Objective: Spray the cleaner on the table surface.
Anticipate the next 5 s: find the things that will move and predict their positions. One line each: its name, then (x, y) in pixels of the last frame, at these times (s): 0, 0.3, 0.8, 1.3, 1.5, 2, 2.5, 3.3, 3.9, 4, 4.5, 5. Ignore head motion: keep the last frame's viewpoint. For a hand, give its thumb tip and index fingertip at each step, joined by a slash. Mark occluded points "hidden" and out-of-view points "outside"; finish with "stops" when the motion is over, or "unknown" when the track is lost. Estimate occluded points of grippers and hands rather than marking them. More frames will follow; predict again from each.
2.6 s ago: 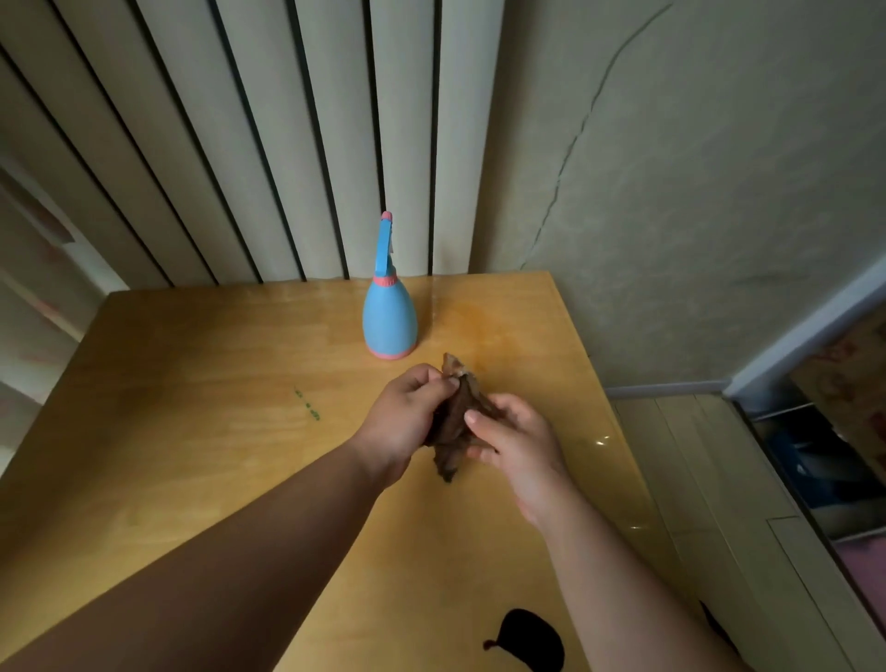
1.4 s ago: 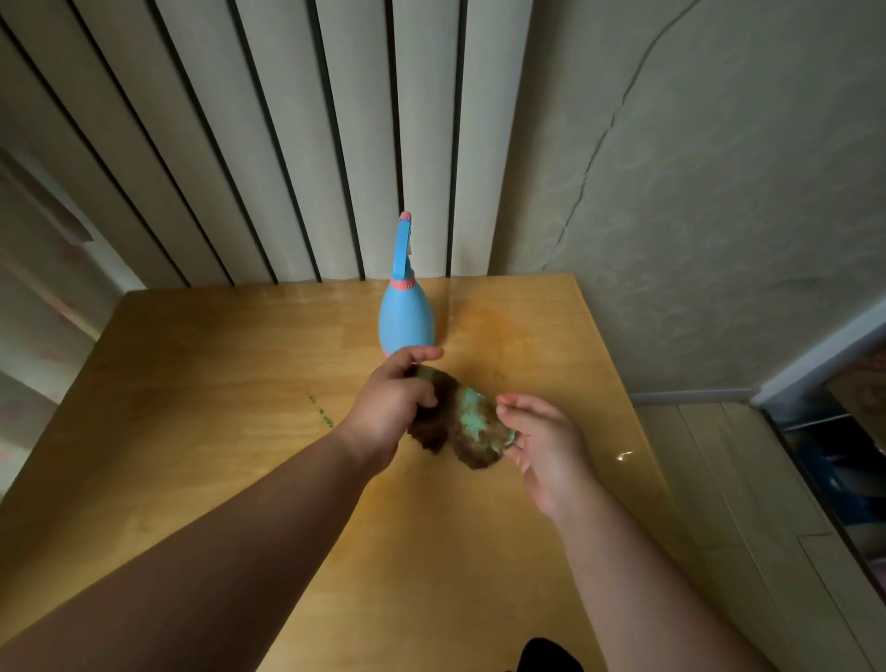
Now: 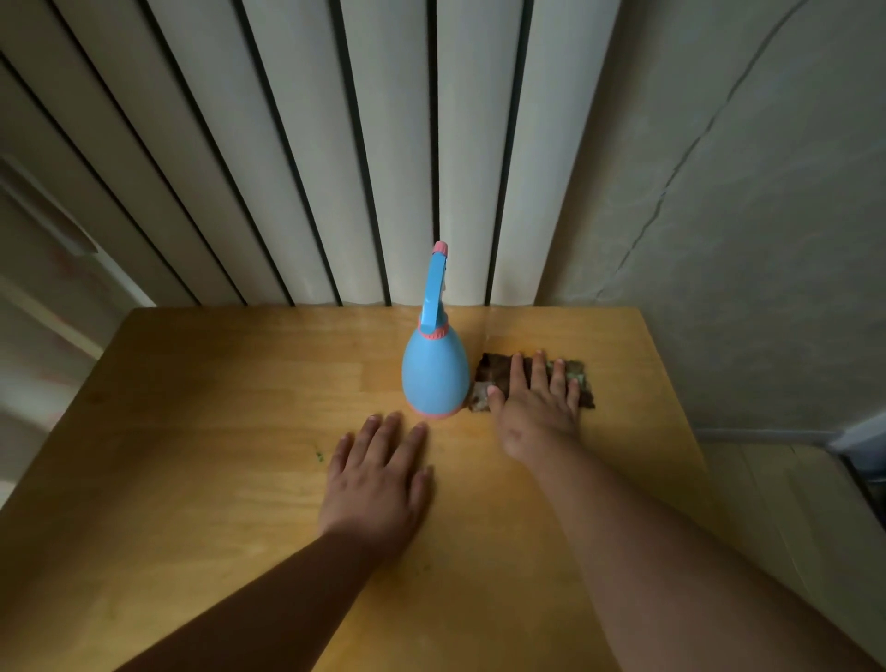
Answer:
brown stained cloth: (532, 381) (514, 395) (512, 364) (493, 354) (397, 380) (510, 355) (480, 356) (543, 386) (517, 417) (543, 425) (517, 473) (392, 547)
blue and pink spray bottle: (436, 360) (436, 360) (436, 360) (375, 363) (301, 373) (296, 375) stops
left hand: (428, 458)/(420, 409) (428, 462)/(418, 411) (461, 426)/(400, 357) (392, 351)/(367, 330) (322, 355)/(291, 336) (317, 359)/(285, 334) (316, 360)/(283, 333) (320, 362)/(287, 337) (318, 362)/(284, 337) (319, 364)/(286, 337) (319, 364)/(287, 336) (318, 353)/(281, 340)
right hand: (494, 380)/(519, 349) (480, 399)/(497, 358) (479, 371)/(500, 334) (460, 356)/(480, 327) (368, 391)/(377, 356) (473, 354)/(504, 329) (452, 358)/(478, 328) (514, 388)/(547, 359) (490, 424)/(518, 385) (514, 429)/(545, 394) (486, 482)/(513, 433) (348, 588)/(380, 510)

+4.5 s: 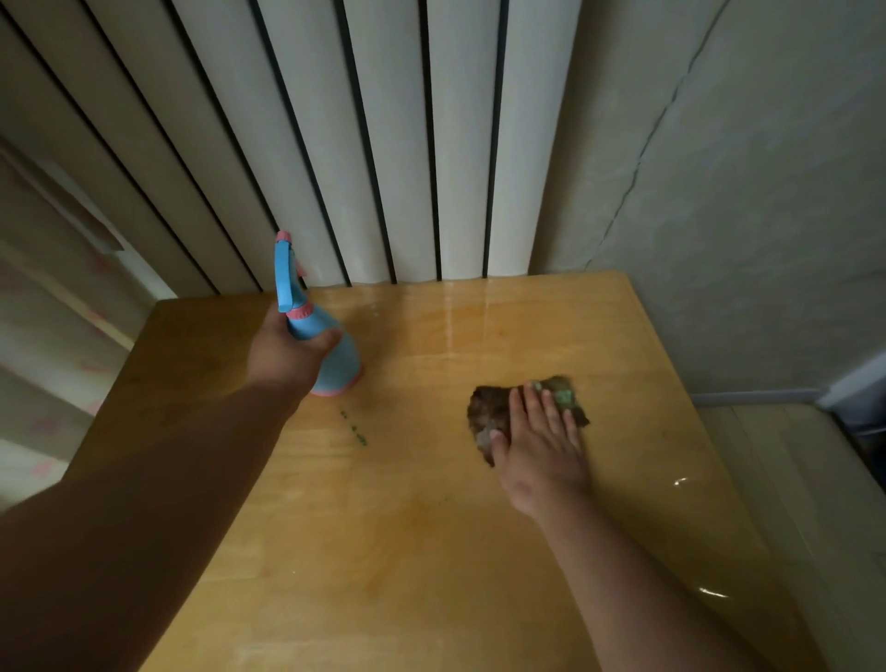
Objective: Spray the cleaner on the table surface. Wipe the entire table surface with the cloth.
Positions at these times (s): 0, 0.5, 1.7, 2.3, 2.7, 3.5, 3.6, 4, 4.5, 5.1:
brown stained cloth: (521, 414) (415, 480) (460, 391) (493, 358) (428, 331) (507, 443) (523, 471) (586, 573) outside outside
blue and pink spray bottle: (318, 341) (317, 340) (316, 341) (316, 343) (317, 340) (377, 390) (417, 422) (448, 466) stops
left hand: (338, 327)/(308, 306) (339, 315)/(303, 309) (317, 311)/(300, 304) (322, 311)/(302, 302) (321, 311)/(303, 303) (392, 362)/(378, 352) (432, 396)/(420, 377) (466, 441)/(448, 414) stops
right hand: (493, 423)/(515, 381) (379, 514)/(401, 451) (421, 406)/(450, 366) (464, 365)/(491, 333) (400, 339)/(422, 307) (487, 459)/(505, 413) (500, 488)/(520, 439) (575, 584)/(570, 535) outside/(577, 634) outside/(593, 657)

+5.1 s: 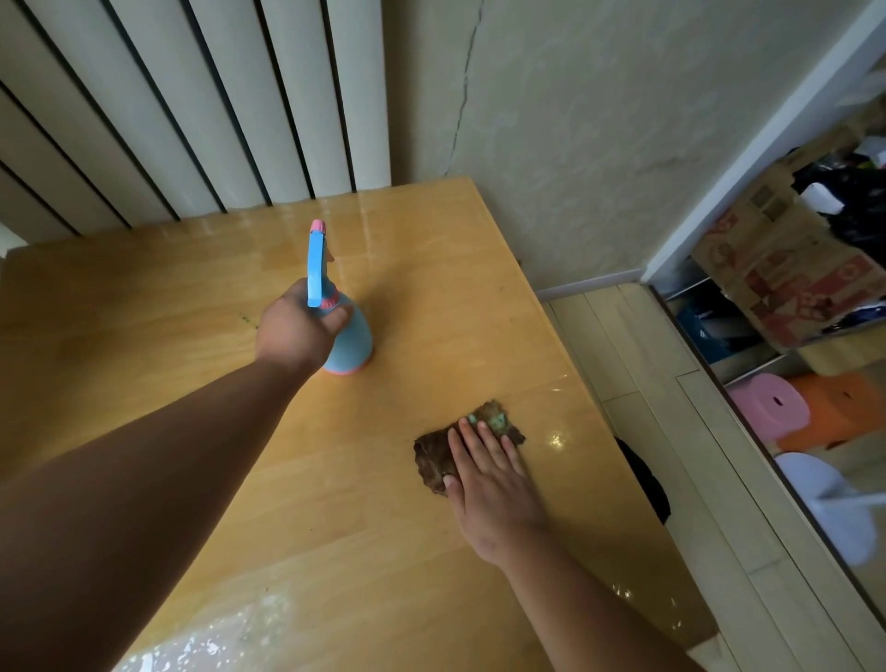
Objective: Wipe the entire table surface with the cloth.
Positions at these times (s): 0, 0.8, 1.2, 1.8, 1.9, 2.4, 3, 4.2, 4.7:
brown stained cloth: (462, 445) (481, 449) (480, 440) (473, 458) (473, 458) (471, 459) (490, 440) (477, 468) (474, 460)
right hand: (448, 469)/(456, 423) (460, 476)/(482, 438) (454, 462)/(483, 416) (501, 419)/(488, 411) (499, 395)/(487, 401) (502, 392)/(483, 402) (513, 400)/(510, 403) (495, 472)/(476, 453) (478, 436)/(510, 439)

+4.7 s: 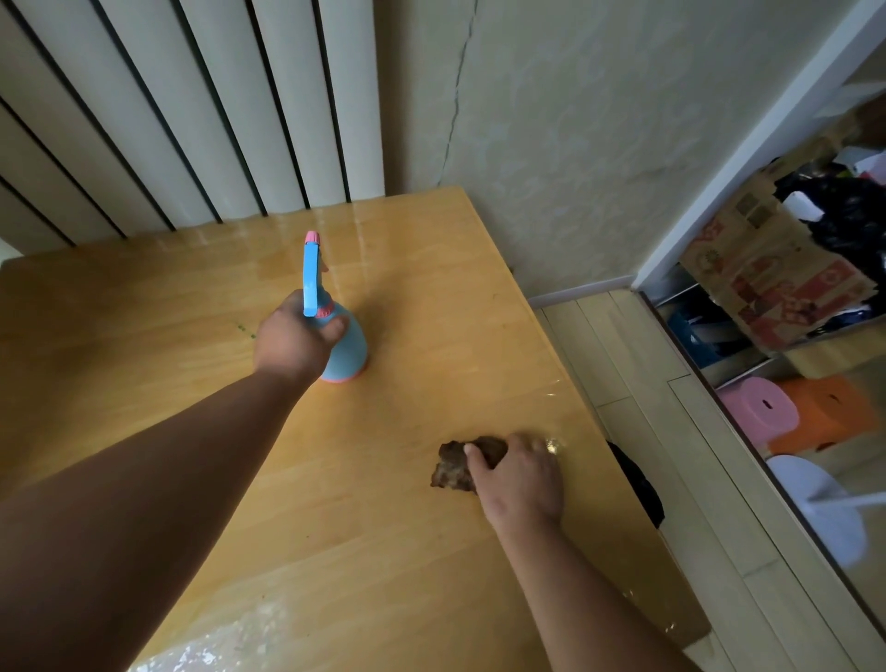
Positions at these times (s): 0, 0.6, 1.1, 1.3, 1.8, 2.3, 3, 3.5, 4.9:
brown stained cloth: (469, 464) (444, 478) (513, 441) (518, 465) (494, 466) (457, 462) (458, 440) (458, 450) (420, 468)
right hand: (473, 441)/(504, 443) (443, 475)/(448, 476) (516, 436)/(519, 413) (518, 472)/(512, 450) (505, 468)/(493, 450) (466, 461)/(456, 440) (458, 445)/(455, 422) (456, 457)/(453, 432) (411, 515)/(412, 486)

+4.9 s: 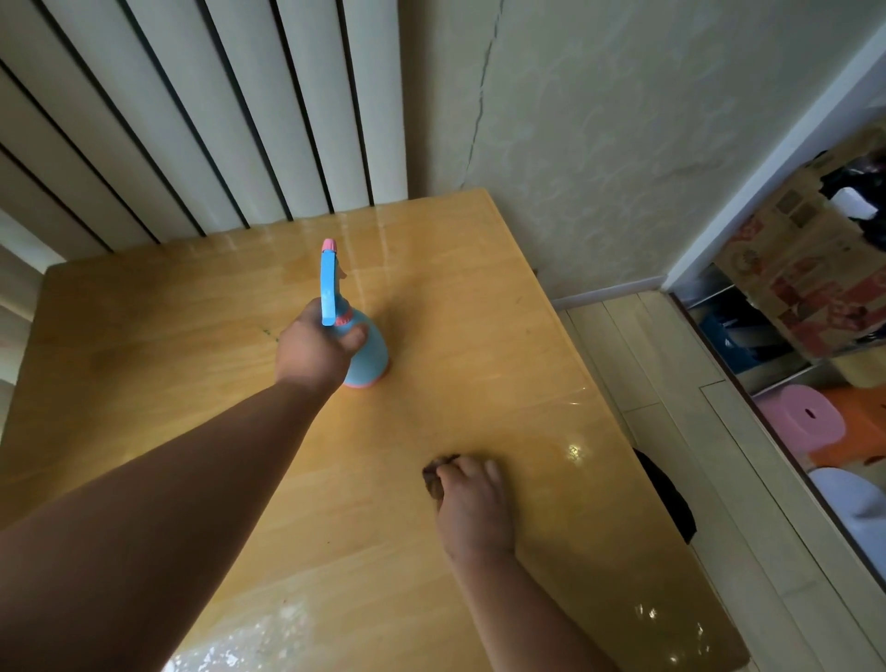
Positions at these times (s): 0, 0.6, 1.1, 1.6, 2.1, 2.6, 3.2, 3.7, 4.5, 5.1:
brown stained cloth: (440, 477) (528, 482) (495, 425) (490, 458) (481, 428) (518, 479) (461, 460) (540, 459) (518, 451) (504, 428)
blue and pink spray bottle: (356, 341) (356, 340) (356, 340) (363, 342) (361, 342) (357, 343) (356, 342) (341, 321) stops
left hand: (360, 322)/(342, 304) (360, 322)/(344, 302) (368, 321)/(349, 304) (381, 318)/(365, 310) (376, 318)/(359, 305) (374, 319)/(354, 303) (376, 363)/(317, 319) (364, 336)/(309, 311) (393, 451)/(374, 395) (390, 453)/(372, 396)
right hand: (431, 523)/(432, 494) (518, 505)/(523, 501) (502, 433)/(497, 413) (491, 477)/(488, 465) (495, 438)/(480, 413) (519, 518)/(511, 493) (470, 468)/(462, 441) (547, 471)/(541, 452) (519, 493)/(519, 455) (510, 438)/(500, 423)

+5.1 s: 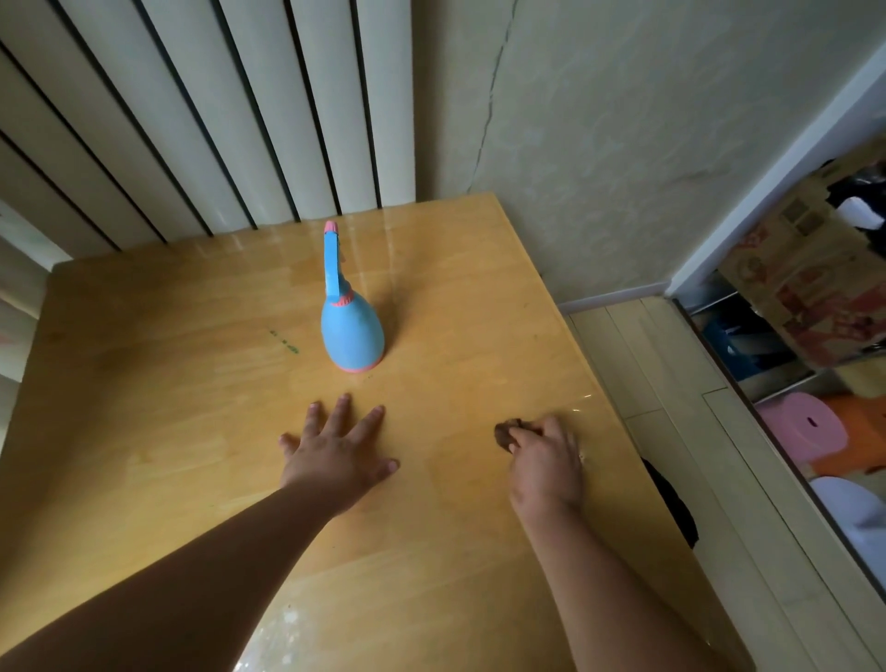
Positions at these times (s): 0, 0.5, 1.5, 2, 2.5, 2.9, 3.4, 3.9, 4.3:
brown stained cloth: (512, 434) (485, 471) (451, 478) (485, 455) (464, 448) (464, 478) (562, 466) (446, 432) (465, 495)
right hand: (517, 445)/(508, 429) (472, 528)/(462, 500) (458, 490)/(452, 463) (513, 433)/(519, 417) (439, 456)/(436, 422) (452, 515)/(437, 500) (535, 474)/(545, 446) (424, 437)/(421, 404) (454, 541)/(440, 515)

